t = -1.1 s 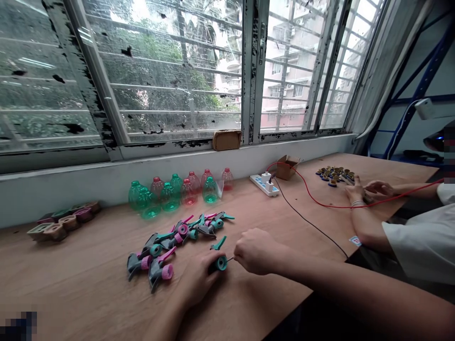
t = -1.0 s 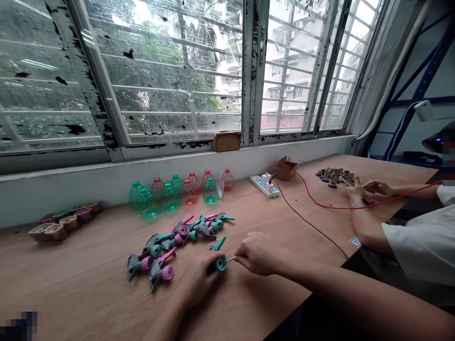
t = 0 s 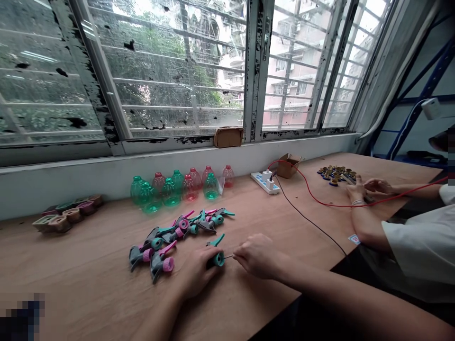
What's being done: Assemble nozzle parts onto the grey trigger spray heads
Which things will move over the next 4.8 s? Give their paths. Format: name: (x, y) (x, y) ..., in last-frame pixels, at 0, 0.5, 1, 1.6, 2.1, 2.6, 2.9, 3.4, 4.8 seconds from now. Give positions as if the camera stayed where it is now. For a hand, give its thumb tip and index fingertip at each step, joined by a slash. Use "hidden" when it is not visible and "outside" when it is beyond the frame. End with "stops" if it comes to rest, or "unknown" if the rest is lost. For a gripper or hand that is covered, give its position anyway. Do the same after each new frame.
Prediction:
metal tweezers: (230, 256) (232, 260) (231, 260) (231, 259) (231, 257) (231, 255) (232, 253) (234, 250) (241, 219)
left hand: (220, 266)/(227, 258) (220, 268)/(227, 259) (219, 265)/(226, 255) (221, 265)/(228, 255) (218, 264)/(225, 254) (222, 262)/(227, 248) (226, 262)/(231, 247) (225, 261)/(231, 237) (213, 260)/(226, 249)
right hand: (238, 258)/(243, 263) (238, 262)/(243, 269) (237, 262)/(241, 270) (240, 261)/(243, 267) (235, 260)/(240, 273) (235, 257)/(237, 270) (235, 255)/(232, 265) (236, 253)/(230, 255) (245, 222)/(247, 228)

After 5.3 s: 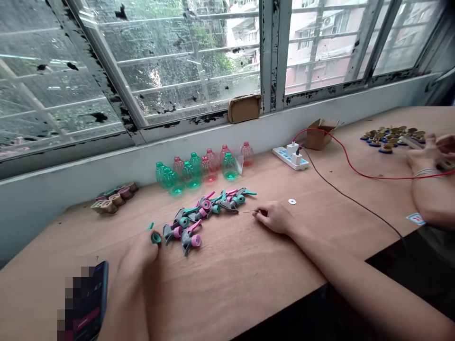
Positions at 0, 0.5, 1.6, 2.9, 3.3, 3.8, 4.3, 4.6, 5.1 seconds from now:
grey spray head with teal collar: (153, 238) (142, 245) stops
grey spray head with pink collar: (172, 232) (173, 232) (247, 225) (248, 233) (249, 236) (248, 228) (246, 232) (246, 233) (248, 235)
metal tweezers: (252, 211) (252, 211) (260, 220) (265, 232) (265, 239) (263, 231) (261, 232) (268, 224) (256, 229)
white ring gasket: hidden hidden (249, 225) (254, 234) (255, 238) (252, 230) (252, 234) (252, 235) (253, 237)
left hand: (156, 243)/(160, 239) (173, 237)/(177, 230) (253, 229)/(252, 225) (257, 238)/(260, 239) (257, 239)/(260, 243) (256, 234)/(256, 237) (258, 236)/(258, 239) (258, 237)/(257, 239) (260, 242)/(261, 240)
right hand: (256, 214)/(256, 218) (256, 213)/(256, 218) (261, 218)/(264, 221) (268, 233)/(275, 236) (269, 237)/(276, 240) (267, 233)/(269, 240) (261, 233)/(260, 239) (271, 227)/(271, 232) (253, 238)/(250, 231)

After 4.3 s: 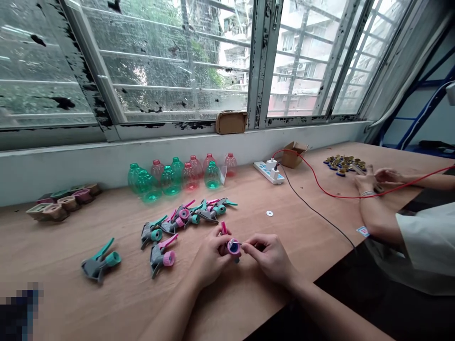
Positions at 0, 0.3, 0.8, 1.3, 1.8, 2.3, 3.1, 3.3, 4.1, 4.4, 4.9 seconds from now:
grey spray head with pink collar: (229, 245) (230, 246) (232, 247) (234, 251) (234, 250) (186, 222) (112, 243) stops
grey spray head with pink collar: (161, 258) (161, 258) (161, 258) (161, 258) (161, 258) (161, 258) (161, 258) (161, 256) (213, 236) (215, 242) (216, 243)
metal tweezers: (242, 245) (250, 237) (238, 243) (276, 200) (269, 200) (224, 216) (223, 217) (227, 213) (231, 205) (232, 225) (228, 243)
white ring gasket: (234, 247) (234, 248) (236, 250) (271, 212) stops
white ring gasket: hidden hidden hidden hidden hidden hidden hidden hidden (217, 236) (219, 242) (220, 245)
left hand: (240, 249)/(239, 253) (240, 251)/(239, 253) (241, 256)/(243, 254) (241, 260)/(238, 260) (241, 260)/(238, 260) (193, 230)/(197, 224) (123, 241)/(128, 236) (158, 260)/(169, 250) (227, 243)/(221, 246) (222, 247)/(217, 253) (220, 250)/(223, 250)
right hand: (243, 246)/(242, 253) (253, 240)/(252, 246) (235, 252)/(231, 245) (269, 210)/(272, 212) (268, 204)/(268, 206) (225, 215)/(223, 218) (224, 220)/(221, 224) (227, 217)/(224, 222) (233, 209)/(225, 204) (232, 223)/(223, 221) (239, 242)/(240, 247)

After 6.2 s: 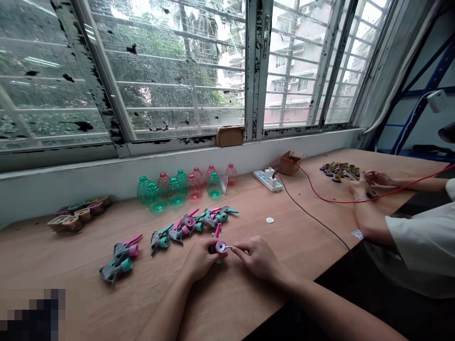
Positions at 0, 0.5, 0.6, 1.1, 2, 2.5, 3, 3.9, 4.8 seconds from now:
grey spray head with pink collar: (217, 246) (217, 246) (217, 247) (216, 248) (218, 249) (218, 248) (185, 227) (133, 246) (135, 246)
grey spray head with teal collar: (159, 241) (159, 241) (159, 241) (159, 241) (159, 241) (159, 241) (159, 241) (159, 241) (168, 238)
metal tweezers: (230, 247) (230, 248) (230, 248) (228, 249) (277, 214) (270, 209) (228, 217) (231, 214) (233, 214)
white ring gasket: (220, 246) (220, 247) (220, 248) (219, 249) (271, 215) (270, 220) stops
left hand: (227, 253)/(224, 255) (228, 252)/(223, 257) (229, 252)/(223, 258) (228, 255)/(224, 258) (227, 256)/(223, 257) (226, 255)/(222, 258) (186, 229)/(187, 220) (127, 244)/(123, 240) (170, 243)/(175, 235)
right hand: (233, 250)/(231, 255) (233, 249)/(230, 256) (233, 250)/(231, 257) (229, 250)/(227, 258) (280, 214)/(284, 218) (272, 210)/(274, 214) (228, 219)/(224, 220) (232, 218)/(227, 219) (233, 217)/(229, 218)

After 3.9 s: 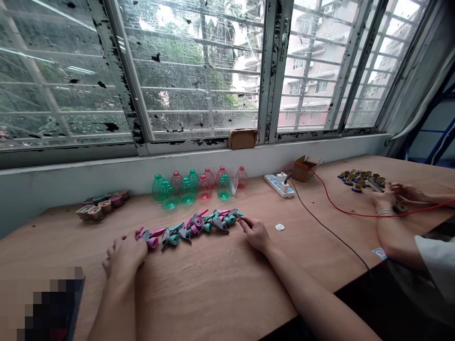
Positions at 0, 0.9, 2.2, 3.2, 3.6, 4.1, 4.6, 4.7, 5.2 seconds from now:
grey spray head with teal collar: (170, 238) (178, 234) (222, 251) (223, 252) stops
metal tweezers: (240, 217) (241, 217) (238, 248) (239, 253) stops
left hand: (141, 236)/(138, 232) (180, 240)/(185, 232) (226, 258)/(228, 261) (227, 260)/(230, 261) (227, 260)/(230, 261) (227, 261)/(227, 264) stops
right hand: (240, 221)/(236, 221) (241, 220)/(238, 220) (243, 247)/(248, 254) (244, 252)/(253, 259) stops

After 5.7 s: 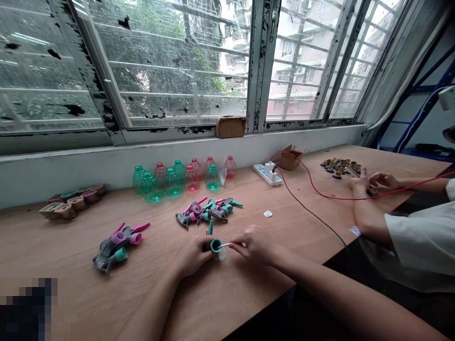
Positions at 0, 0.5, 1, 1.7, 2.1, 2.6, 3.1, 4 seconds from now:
grey spray head with teal collar: (212, 244) (211, 241) (211, 241) (210, 242) (210, 241) (211, 242) (210, 241) (153, 232)
metal tweezers: (226, 244) (242, 250) (258, 276) (266, 202) (261, 208) (262, 207) (259, 208) (233, 211)
white ring gasket: (222, 254) (269, 286) (271, 282) (268, 213) (268, 214) stops
left hand: (218, 251)/(216, 255) (217, 248)/(215, 252) (216, 247)/(213, 251) (214, 248)/(212, 252) (214, 247)/(213, 252) (214, 247)/(212, 252) (214, 247)/(212, 252) (157, 236)/(159, 232)
right hand: (231, 245)/(237, 251) (245, 259)/(242, 257) (276, 286)/(271, 280) (265, 209)/(268, 210) (264, 217)/(269, 215) (263, 216)/(268, 215) (262, 214)/(267, 213) (231, 213)/(230, 218)

